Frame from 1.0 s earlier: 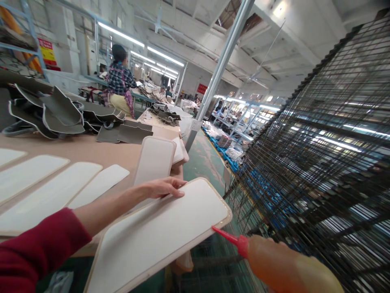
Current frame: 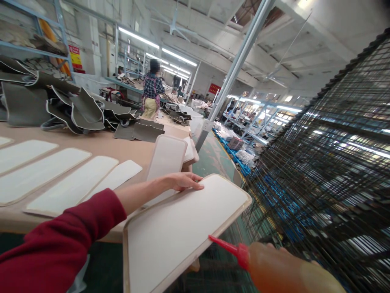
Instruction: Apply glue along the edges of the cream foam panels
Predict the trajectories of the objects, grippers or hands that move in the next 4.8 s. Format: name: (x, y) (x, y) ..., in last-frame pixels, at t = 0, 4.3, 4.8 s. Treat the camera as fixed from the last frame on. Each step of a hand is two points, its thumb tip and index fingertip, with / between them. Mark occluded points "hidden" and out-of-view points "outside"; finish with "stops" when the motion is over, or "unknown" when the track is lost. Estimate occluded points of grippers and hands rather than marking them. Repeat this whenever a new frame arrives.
cream foam panel with tan rim: (180, 228) (197, 207) (204, 200)
amber glue bottle with red nozzle: (286, 273) (284, 244) (304, 275)
left hand: (205, 190)/(210, 189) (210, 180)/(224, 172) (216, 181)/(226, 170)
right hand: (259, 273)/(259, 258) (280, 251)/(300, 249) unknown

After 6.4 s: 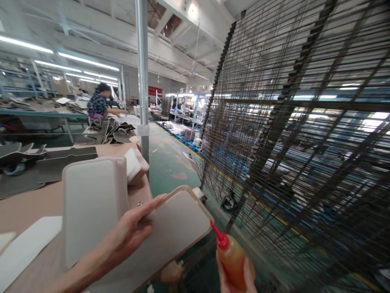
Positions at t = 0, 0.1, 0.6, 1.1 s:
amber glue bottle with red nozzle: (234, 258) (233, 260) (224, 251) (217, 245)
left hand: (148, 223)/(164, 197) (147, 223)/(163, 197) (143, 230)/(161, 206) (141, 236)/(161, 214)

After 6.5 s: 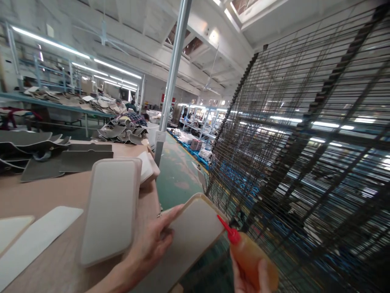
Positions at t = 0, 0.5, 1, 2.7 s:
cream foam panel with tan rim: (177, 246) (177, 243) (177, 241) (160, 272)
amber glue bottle with red nozzle: hidden (252, 257) (245, 251) (284, 245)
left hand: (172, 233)/(182, 207) (169, 237)/(184, 212) (168, 241)/(185, 217) (168, 241)/(187, 222)

